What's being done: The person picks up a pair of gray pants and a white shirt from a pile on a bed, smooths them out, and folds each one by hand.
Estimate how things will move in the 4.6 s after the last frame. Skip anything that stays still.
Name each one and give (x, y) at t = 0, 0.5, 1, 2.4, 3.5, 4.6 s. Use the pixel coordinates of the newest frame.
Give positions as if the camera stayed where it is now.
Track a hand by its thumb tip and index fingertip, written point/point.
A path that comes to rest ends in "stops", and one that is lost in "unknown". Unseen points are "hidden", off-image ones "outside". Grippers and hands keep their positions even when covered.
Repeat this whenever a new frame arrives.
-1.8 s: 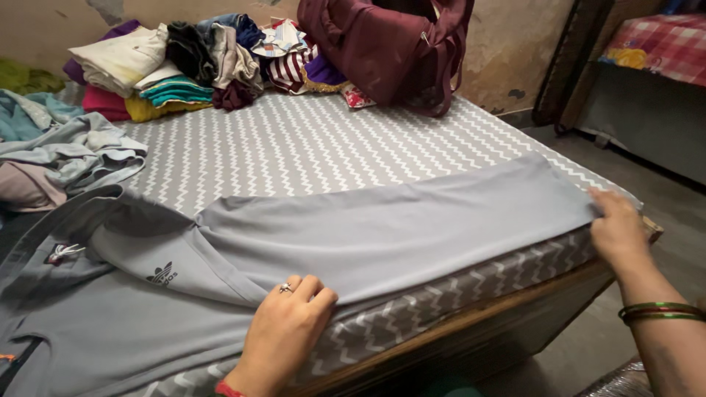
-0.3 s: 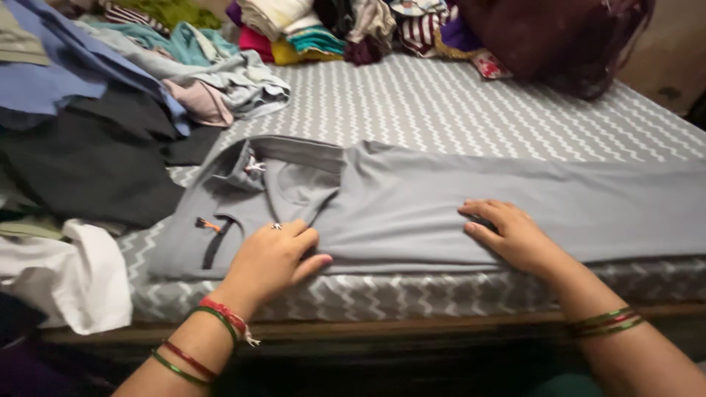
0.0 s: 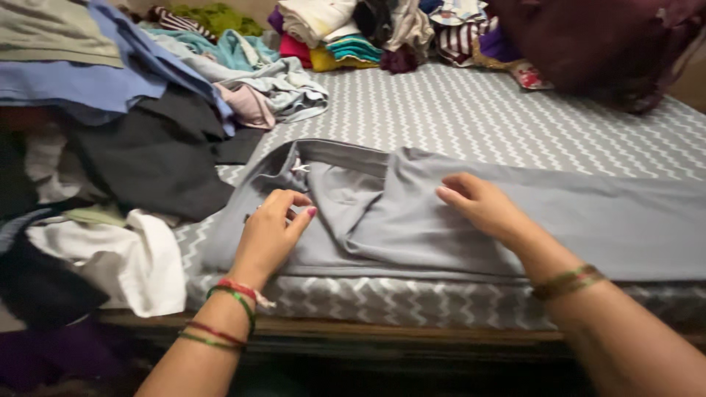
gray pants: (452, 221) (425, 217) (413, 218) (431, 212) (440, 211) (427, 227)
left hand: (311, 213)/(306, 206) (294, 179)/(296, 175) (294, 180)/(281, 171) (235, 227)/(219, 222) (252, 199)/(228, 180) (280, 160)/(276, 169)
right hand: (443, 193)/(447, 183) (376, 153)/(375, 151) (313, 136)/(313, 133) (375, 269)/(367, 250) (426, 240)/(429, 209) (403, 148)/(410, 155)

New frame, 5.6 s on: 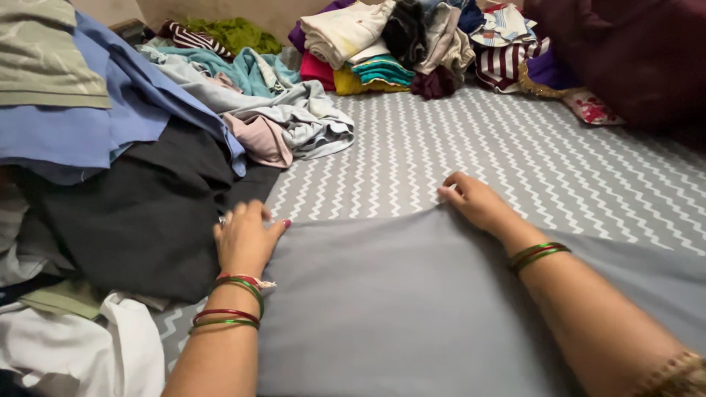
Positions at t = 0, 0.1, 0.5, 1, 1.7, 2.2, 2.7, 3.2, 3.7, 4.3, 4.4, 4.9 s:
gray pants: (474, 303) (479, 308) (496, 315) (511, 315) (502, 309) (510, 310) (512, 314) (492, 312) (493, 299) (529, 320) (534, 319) (580, 315)
left hand: (287, 220)/(268, 213) (298, 206)/(287, 197) (402, 291)/(391, 243) (509, 293)/(498, 250) (500, 291)/(490, 255) (503, 297)/(494, 255) (455, 241)/(440, 217) (334, 223)/(322, 220) (314, 236)/(291, 207) (464, 374)/(448, 300) (494, 378)/(477, 302) outside/(615, 375)
right hand: (441, 189)/(445, 189) (456, 184)/(456, 180) (506, 263)/(502, 231) (478, 200)/(481, 182) (457, 186)/(455, 195) (464, 178)/(466, 196) (524, 223)/(524, 210) (489, 240)/(487, 225) (490, 237)/(486, 219) (585, 387)/(570, 316) outside/(595, 339) outside

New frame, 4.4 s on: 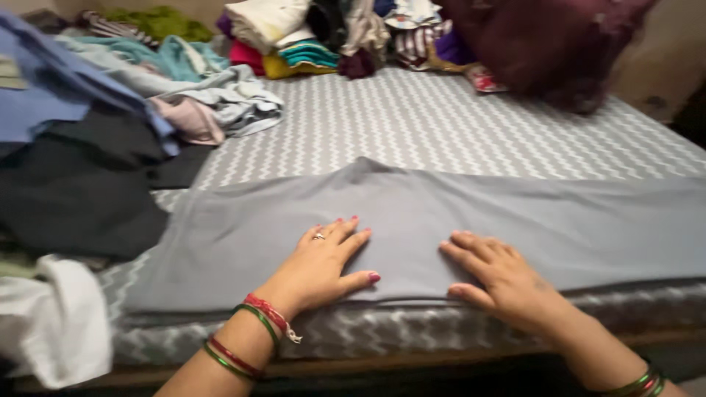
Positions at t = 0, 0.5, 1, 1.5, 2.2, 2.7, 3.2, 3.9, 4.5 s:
gray pants: (403, 234) (433, 226) (401, 235) (398, 239) (413, 232) (418, 230) (417, 225) (431, 219) (429, 222)
left hand: (373, 277)/(364, 229) (444, 300)/(450, 260) (495, 225)/(486, 197) (505, 246)/(493, 206) (537, 237)/(522, 197) (565, 217)/(549, 188) (557, 216)/(542, 188) (554, 213)/(540, 184) (593, 242)/(578, 205)
right hand: (453, 290)/(446, 244) (613, 288)/(604, 269) (698, 201)/outside (693, 210)/outside (695, 183)/outside (650, 175)/(649, 167) outside (695, 207)/outside (661, 215)/(675, 186)

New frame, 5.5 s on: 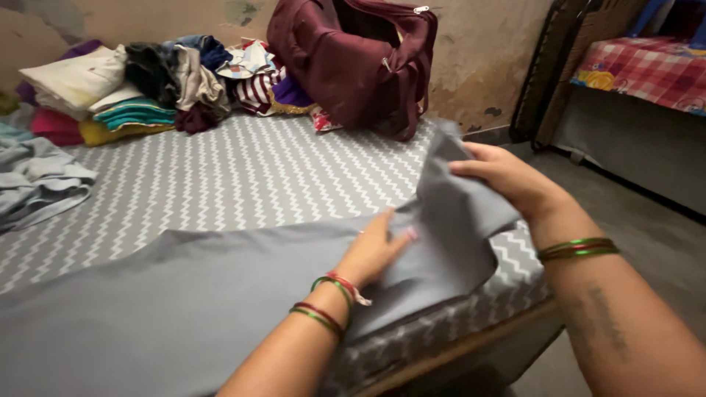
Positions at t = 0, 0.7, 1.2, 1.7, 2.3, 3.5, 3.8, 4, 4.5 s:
gray pants: (232, 292) (162, 315) (144, 321) (148, 326) (174, 323) (182, 324) (187, 320) (176, 322) (184, 322)
left hand: (421, 250)/(396, 211) (272, 276)/(271, 246) (244, 302)/(233, 263) (234, 307)/(219, 273) (197, 288)/(193, 265) (209, 261)/(206, 260) (203, 261)/(205, 258) (201, 257)/(195, 243) (156, 313)/(143, 280)
right hand: (452, 168)/(439, 160) (348, 268)/(346, 240) (332, 291)/(337, 256) (333, 246)/(338, 230) (250, 257)/(249, 240) (215, 303)/(203, 302) (212, 306)/(198, 304) (241, 288)/(230, 257) (212, 297)/(212, 257)

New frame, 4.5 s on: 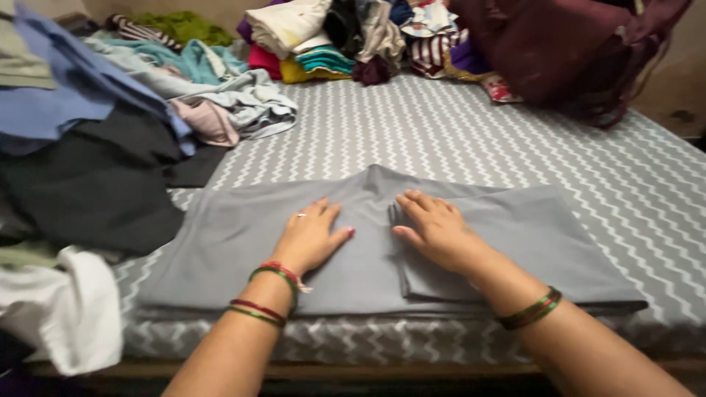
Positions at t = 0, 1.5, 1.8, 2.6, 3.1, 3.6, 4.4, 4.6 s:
gray pants: (370, 248) (382, 253) (383, 247) (405, 246) (473, 248) (447, 244) (467, 240) (466, 241)
left hand: (352, 233)/(339, 203) (205, 230)/(197, 243) (203, 228)/(198, 242) (266, 132)/(267, 125) (434, 138)/(433, 127) (464, 211)/(470, 196) (410, 206)/(397, 182) (415, 216)/(400, 185)
right hand: (399, 233)/(401, 198) (380, 184)/(374, 161) (380, 194)/(375, 182) (359, 224)/(365, 204) (372, 205)/(363, 185) (490, 192)/(482, 205) (520, 211)/(546, 226) (517, 211)/(548, 226)

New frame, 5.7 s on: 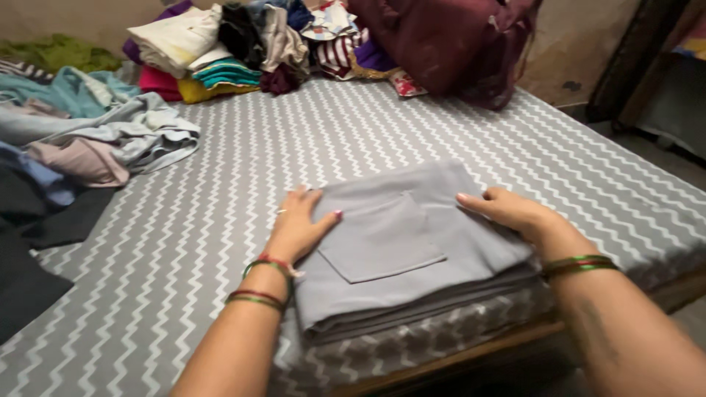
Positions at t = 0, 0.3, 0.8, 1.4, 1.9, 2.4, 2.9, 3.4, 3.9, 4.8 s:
gray pants: (399, 243) (392, 239) (399, 238) outside outside outside outside outside outside outside
left hand: (339, 217)/(319, 191) (305, 202)/(284, 193) (325, 246)/(311, 209) (586, 260)/(591, 198) outside outside outside (637, 388)/(601, 380) outside/(639, 374) outside
right hand: (461, 206)/(487, 197) (472, 203)/(475, 213) (463, 214)/(483, 204) outside outside outside outside outside outside outside

